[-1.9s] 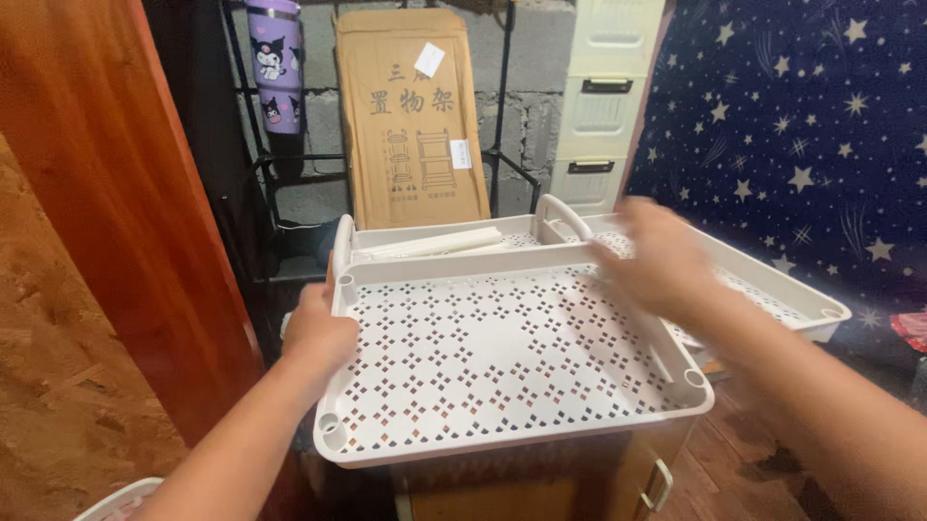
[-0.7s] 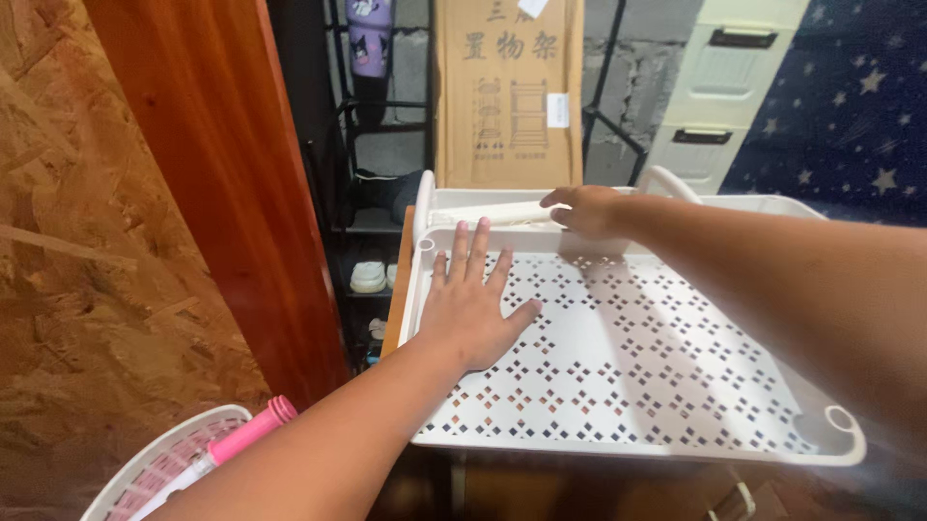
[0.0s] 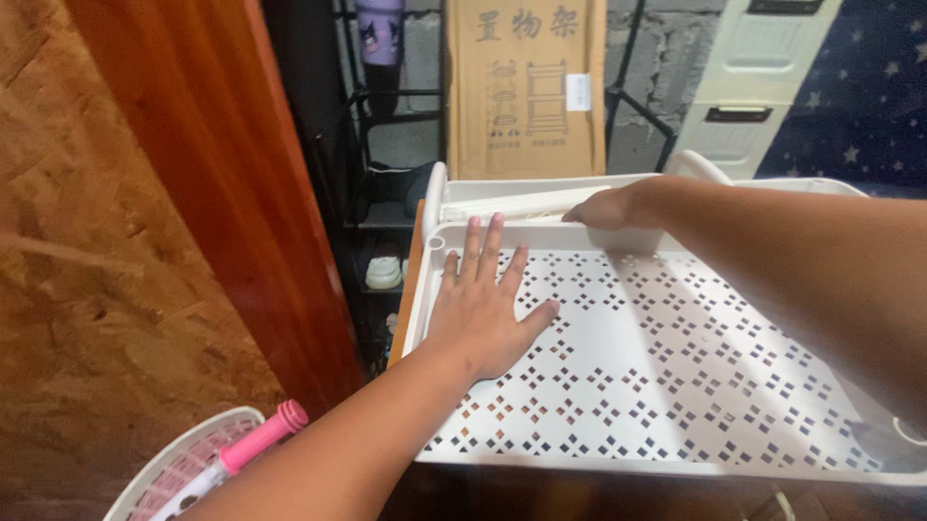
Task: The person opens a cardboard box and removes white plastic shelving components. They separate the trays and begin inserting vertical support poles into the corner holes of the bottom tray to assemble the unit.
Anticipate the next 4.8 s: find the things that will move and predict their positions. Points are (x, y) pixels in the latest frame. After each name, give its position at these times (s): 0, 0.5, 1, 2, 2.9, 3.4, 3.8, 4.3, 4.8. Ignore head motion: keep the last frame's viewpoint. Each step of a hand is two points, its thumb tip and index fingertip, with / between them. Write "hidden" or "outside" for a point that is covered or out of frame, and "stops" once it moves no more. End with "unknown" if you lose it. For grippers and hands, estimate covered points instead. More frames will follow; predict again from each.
white perforated plastic tray: (645, 355) (641, 351) (614, 350) hidden (616, 337) (589, 383) (593, 387) stops
white plastic support pole: hidden hidden (833, 47) (904, 79) (913, 77) (876, 117) (846, 127) (834, 117) (823, 119)
right hand: (566, 218)/(569, 217) (589, 215)/(599, 219) (774, 90)/(787, 93) (797, 187)/(806, 173) (836, 64)/(874, 115) (815, 90)/(853, 147) (788, 111)/(815, 166) (772, 116)/(813, 161) (782, 114)/(758, 171)

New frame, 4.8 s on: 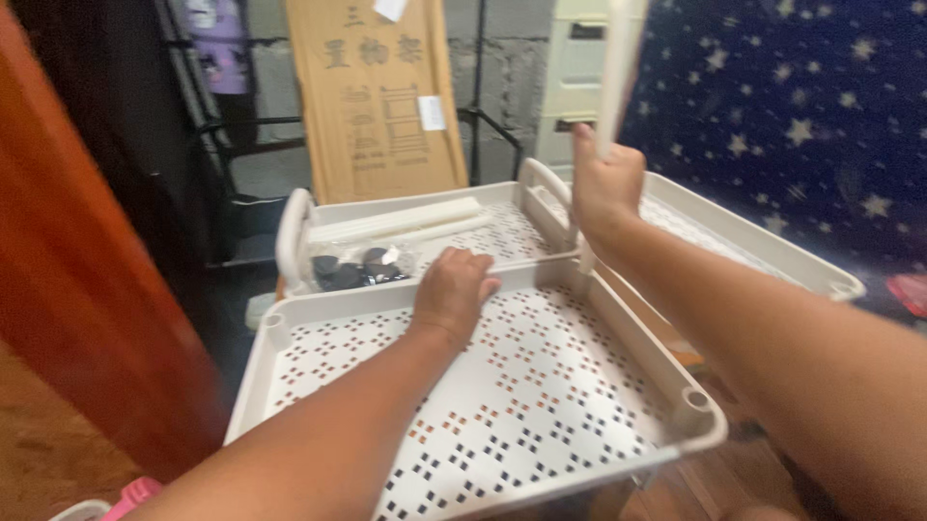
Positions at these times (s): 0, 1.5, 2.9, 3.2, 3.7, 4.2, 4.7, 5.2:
right hand: (578, 128)/(570, 176) (591, 121)/(582, 163) (572, 150)/(578, 179) (564, 117)/(608, 150) (601, 110)/(605, 149) (556, 126)/(587, 147) (584, 111)/(615, 147) (580, 131)/(588, 156)

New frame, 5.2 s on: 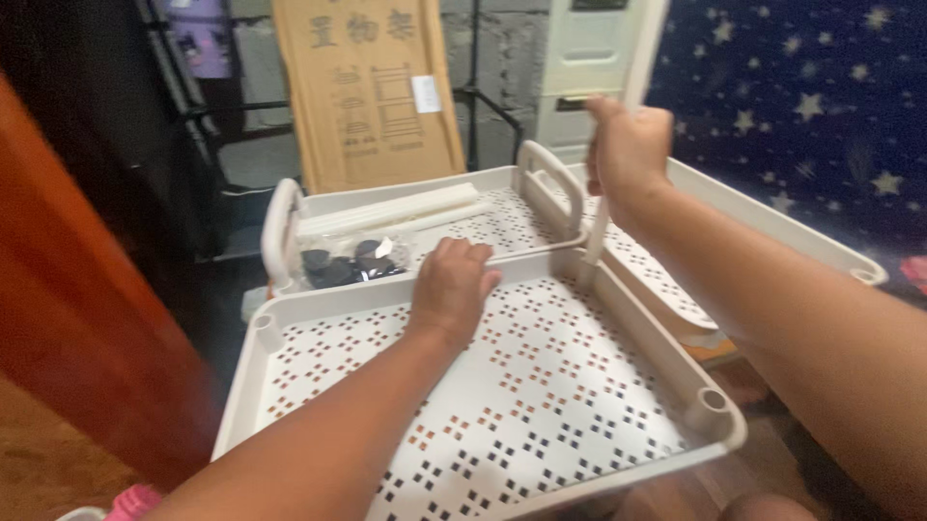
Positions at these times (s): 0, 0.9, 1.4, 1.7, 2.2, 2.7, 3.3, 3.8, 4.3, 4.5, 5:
white perforated plastic tray: (481, 391) (481, 396) (495, 402) (493, 401) (491, 399) (474, 384) (461, 401) (449, 454) (483, 487) (509, 462) (513, 492)
white plastic support pole: (627, 116) (633, 126) (624, 135) (624, 135) (624, 135) (624, 135) (624, 135) (541, 147) (489, 139) (446, 95) (357, 155)
white plastic support pole: (420, 223) (420, 223) (420, 223) (420, 223) (422, 241) (505, 121) (658, 239) (592, 254) (545, 221) (549, 177) (565, 175)
left hand: (498, 280)/(492, 262) (499, 283)/(490, 263) (499, 280)/(488, 261) (498, 277)/(487, 264) (493, 275)/(491, 262) (482, 267)/(483, 264) (452, 301)/(457, 285) (397, 335)/(402, 323) (387, 359)/(385, 343) (368, 360)/(364, 355) (354, 422)/(340, 405)
right hand: (596, 113)/(604, 141) (594, 149)/(594, 174) (436, 211)/(430, 194) (444, 237)/(435, 203) (463, 247)/(449, 229) (507, 206)/(519, 189) (632, 291)/(640, 303) (577, 272)/(577, 279) (535, 256)/(531, 260) (535, 229)/(527, 232) (529, 228)/(525, 231)

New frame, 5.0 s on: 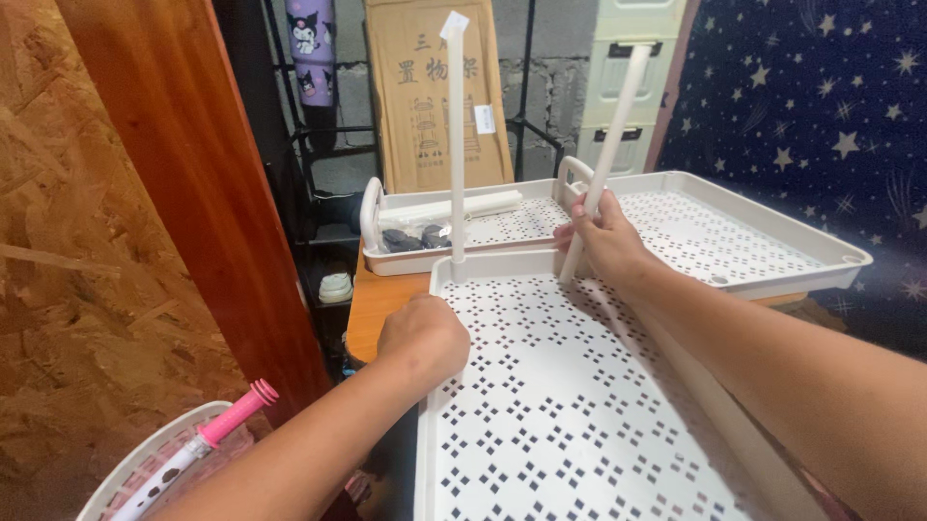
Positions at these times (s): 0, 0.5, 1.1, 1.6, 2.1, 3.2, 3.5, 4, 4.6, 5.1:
white perforated plastic tray: (558, 398) (573, 393) (569, 388) (571, 385) (559, 376) (554, 359) (552, 355) (547, 353) (547, 348) (545, 344)
white plastic support pole: (604, 164) (611, 167) (639, 152) (624, 148) (618, 131) (606, 126) (603, 123) (588, 130) (591, 128) (592, 123)
left hand: (442, 334)/(429, 328) (538, 296)/(534, 243) (551, 285)/(538, 240) (547, 284)/(537, 239) stops
right hand: (576, 206)/(572, 210) (576, 203)/(575, 200) (610, 148)/(618, 163) (609, 130)/(608, 156) (593, 134)/(598, 165) (580, 133)/(595, 166) (578, 133)/(593, 166) (565, 144)/(585, 174) (565, 153)/(596, 170) (568, 170)/(590, 176)

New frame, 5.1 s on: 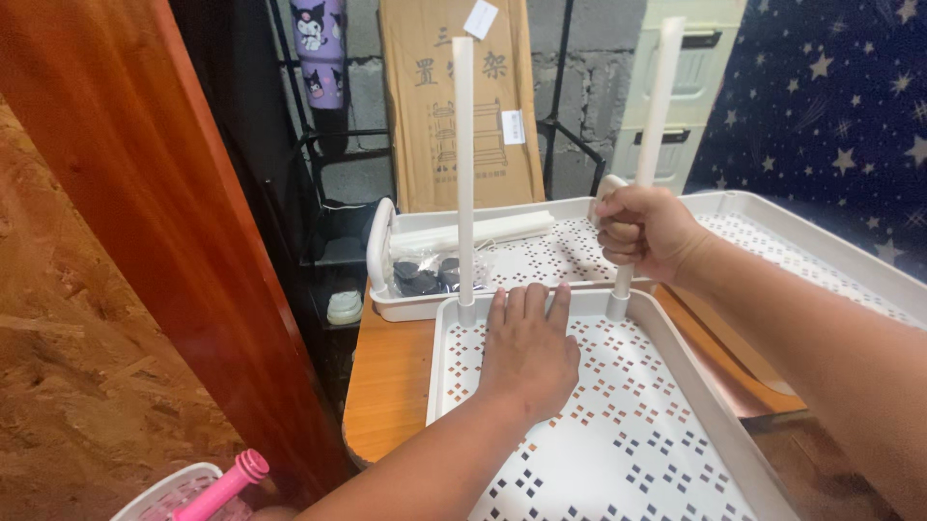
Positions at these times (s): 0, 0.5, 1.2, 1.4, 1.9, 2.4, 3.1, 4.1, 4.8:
white perforated plastic tray: (572, 423) (574, 429) (583, 431) (578, 428) (583, 433) (585, 436) (585, 436) (587, 428) (581, 425)
white plastic support pole: (646, 162) (665, 165) (651, 168) (673, 158) (655, 169) (666, 165) (652, 166) (663, 159) (669, 152)
right hand: (602, 205)/(631, 215) (624, 195)/(621, 212) (612, 146)/(648, 181) (639, 147)/(645, 187) (596, 171)/(632, 196) (628, 165)/(633, 204) (595, 170)/(641, 216) (606, 170)/(625, 190) (638, 147)/(625, 188)

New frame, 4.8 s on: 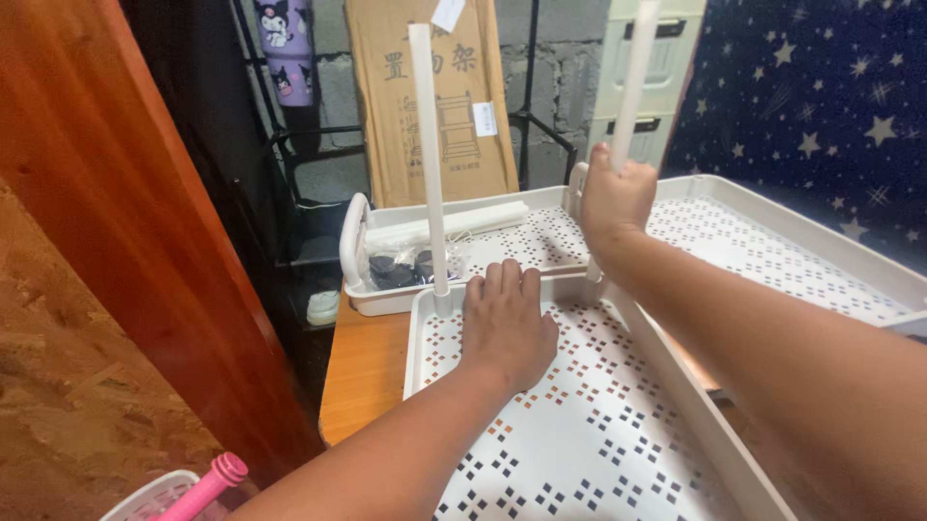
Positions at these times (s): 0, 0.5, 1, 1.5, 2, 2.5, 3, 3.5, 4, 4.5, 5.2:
white perforated plastic tray: (553, 408) (559, 412) (551, 406) (557, 412) (552, 409) (555, 408) (558, 415) (559, 416) (563, 430) (583, 429) (574, 438)
white plastic support pole: (430, 162) (430, 162) (430, 162) (430, 162) (430, 162) (430, 162) (430, 162) (430, 162) (405, 182) (263, 206) (231, 248)
white plastic support pole: (623, 140) (607, 145) (615, 145) (603, 146) (611, 142) (601, 147) (602, 143) (608, 149) (585, 150) (431, 148) (350, 179)
left hand: (548, 319)/(528, 284) (545, 318)/(525, 284) (542, 320)/(524, 288) (544, 318)/(525, 284) (543, 318)/(523, 285) (542, 316)/(522, 278) (541, 318)/(524, 282) (531, 331)/(523, 278) (518, 338)/(507, 287) (412, 313)/(408, 304) (448, 346)/(441, 307)
right hand: (597, 137)/(586, 177) (544, 161)/(594, 183) (591, 147)/(579, 178) (550, 145)/(600, 175) (585, 131)/(579, 167) (549, 159)/(588, 189) (556, 199)/(564, 221) (640, 349)/(658, 341) (627, 349)/(659, 332) (550, 301)/(540, 294) (496, 310)/(480, 300)

